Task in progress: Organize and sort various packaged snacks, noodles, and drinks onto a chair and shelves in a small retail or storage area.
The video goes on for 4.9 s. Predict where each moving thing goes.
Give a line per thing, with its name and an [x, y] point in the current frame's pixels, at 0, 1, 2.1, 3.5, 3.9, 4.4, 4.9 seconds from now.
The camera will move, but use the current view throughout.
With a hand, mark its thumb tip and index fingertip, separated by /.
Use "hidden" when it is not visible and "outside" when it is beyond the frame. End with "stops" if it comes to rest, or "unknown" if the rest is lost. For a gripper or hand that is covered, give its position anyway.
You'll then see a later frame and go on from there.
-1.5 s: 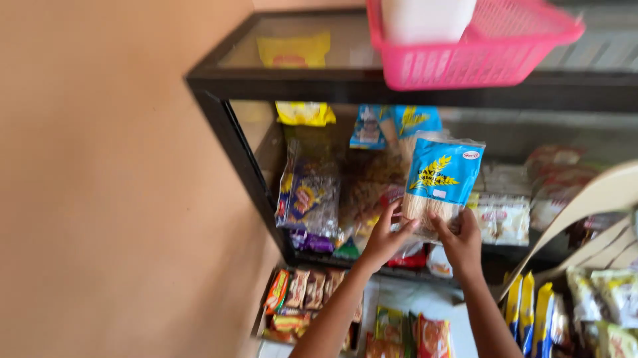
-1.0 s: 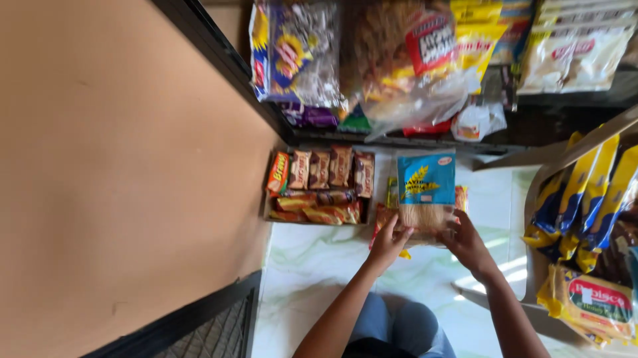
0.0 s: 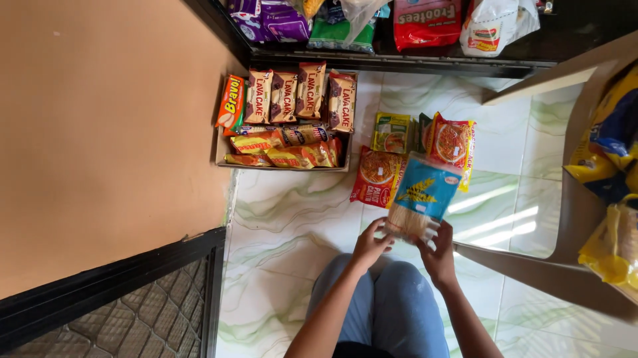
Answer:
blue and clear noodle packet: [423, 199] [417, 176] [401, 197] [401, 197] hidden hidden hidden
blue and clear noodle packet: hidden hidden hidden outside [393, 127] [397, 141] [393, 131]
left hand: [393, 236]/[387, 217] [366, 225]/[363, 209] [372, 212]/[373, 188] outside [382, 163]/[379, 156] [380, 188]/[380, 169] [383, 166]/[382, 139]
right hand: [415, 236]/[434, 216] [388, 175]/[391, 172] [378, 212]/[379, 183] [370, 74]/outside [404, 164]/[413, 152] [403, 171]/[408, 169] [395, 157]/[403, 129]

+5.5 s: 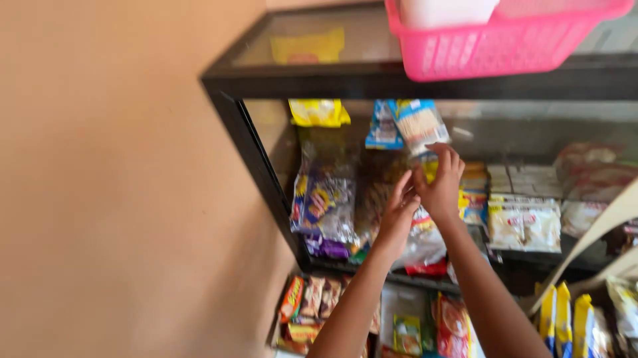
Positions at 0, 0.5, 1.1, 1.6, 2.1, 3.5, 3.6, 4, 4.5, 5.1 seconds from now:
blue and clear noodle packet: [429, 329] [429, 329] [429, 329] [429, 329] outside outside outside outside [402, 347] [400, 337]
blue and clear noodle packet: [419, 121] [419, 136] [423, 292] outside outside outside stops
red Pancit Canton packet: outside outside outside outside outside [406, 351] [405, 348] [405, 343] [431, 346] outside
left hand: [418, 197]/[412, 173] [400, 175]/[399, 168] [413, 313]/[416, 300] outside outside outside outside outside outside/[394, 356] outside/[393, 357]
right hand: [422, 166]/[429, 149] [412, 170]/[453, 145] [431, 319]/[448, 294] outside outside outside outside outside outside outside

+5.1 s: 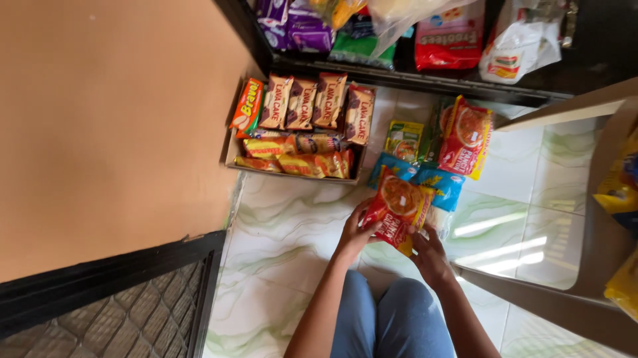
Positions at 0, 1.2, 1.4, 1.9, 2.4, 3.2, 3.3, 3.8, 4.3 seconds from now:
red Pancit Canton packet: [399, 209] [459, 131] [461, 134] [463, 138] [478, 156] outside stops
left hand: [381, 225]/[372, 199] [439, 165]/[422, 136] [439, 164]/[424, 132] [427, 167]/[412, 138] [425, 197]/[420, 161] outside outside outside outside
right hand: [417, 232]/[412, 222] [462, 152]/[473, 147] [458, 154]/[458, 151] [460, 152]/[492, 140] [434, 196]/[446, 165] outside outside outside outside

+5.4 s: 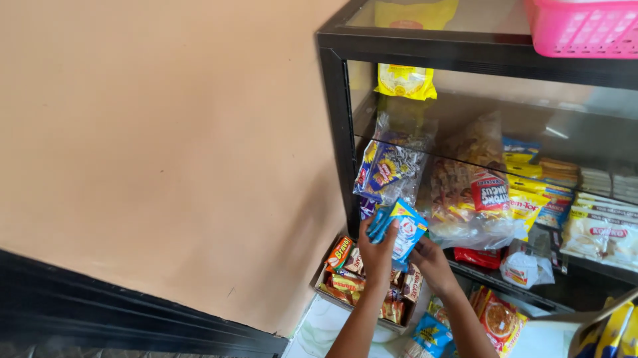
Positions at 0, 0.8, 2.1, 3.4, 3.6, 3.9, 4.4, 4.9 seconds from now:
strip of blue milk sachets: [399, 230] [470, 278] [432, 277] [387, 258] stops
yellow Hobe noodle packet: [410, 52] [410, 52] [410, 52] [410, 52] [410, 52] [404, 74] [397, 102] [457, 183]
left hand: [395, 222]/[381, 216] [459, 265]/[459, 264] [432, 313]/[427, 290] [427, 156]/[427, 139] [425, 150]/[418, 129] [429, 170]/[421, 152] [417, 165]/[413, 151] [412, 199]/[401, 201]
right hand: [404, 250]/[399, 236] [491, 286]/[483, 272] [435, 283]/[441, 274] [435, 157]/[425, 141] [433, 127]/[428, 116] [424, 113]/[434, 104] [432, 120]/[445, 118] [488, 207]/[489, 203]

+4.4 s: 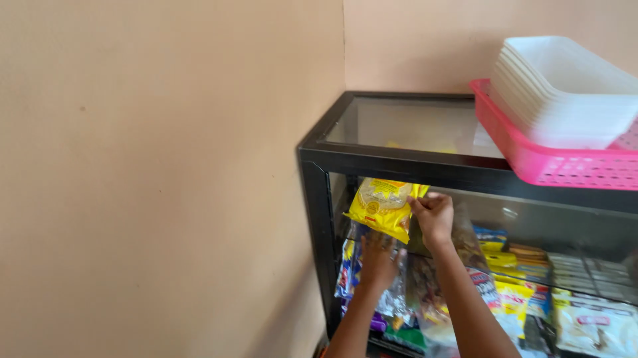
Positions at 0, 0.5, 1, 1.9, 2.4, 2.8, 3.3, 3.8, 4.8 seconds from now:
yellow Hobe noodle packet: [389, 197] [487, 322] outside outside outside outside outside outside outside
left hand: [402, 252]/[393, 232] [417, 320]/[395, 311] outside outside outside outside outside outside outside
right hand: [412, 197]/[426, 193] [516, 319]/[510, 309] outside outside outside outside outside outside outside

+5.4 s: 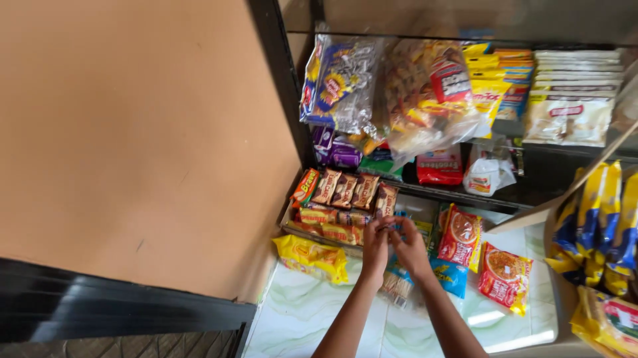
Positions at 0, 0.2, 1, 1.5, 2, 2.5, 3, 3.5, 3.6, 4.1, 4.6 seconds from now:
clear plastic bag of snack packs: [431, 97] [431, 97] [403, 175] [360, 233] [323, 299] [318, 315] [374, 337] [367, 309] [377, 310] [397, 327] [369, 317]
left hand: [384, 231]/[384, 223] [405, 207]/[403, 197] [361, 212]/[391, 197] [362, 309]/[367, 290] [298, 345]/[317, 345] outside/[250, 344] outside/[333, 349] [368, 355]/[348, 309] [372, 348]/[355, 304] outside/[360, 312] [352, 322]/[321, 314]
right hand: [391, 231]/[389, 221] [436, 184]/[469, 170] [477, 224]/[478, 205] [450, 290]/[429, 279] [351, 335]/[343, 297] [338, 335]/[335, 310] outside outside outside outside [406, 340]/[398, 305]

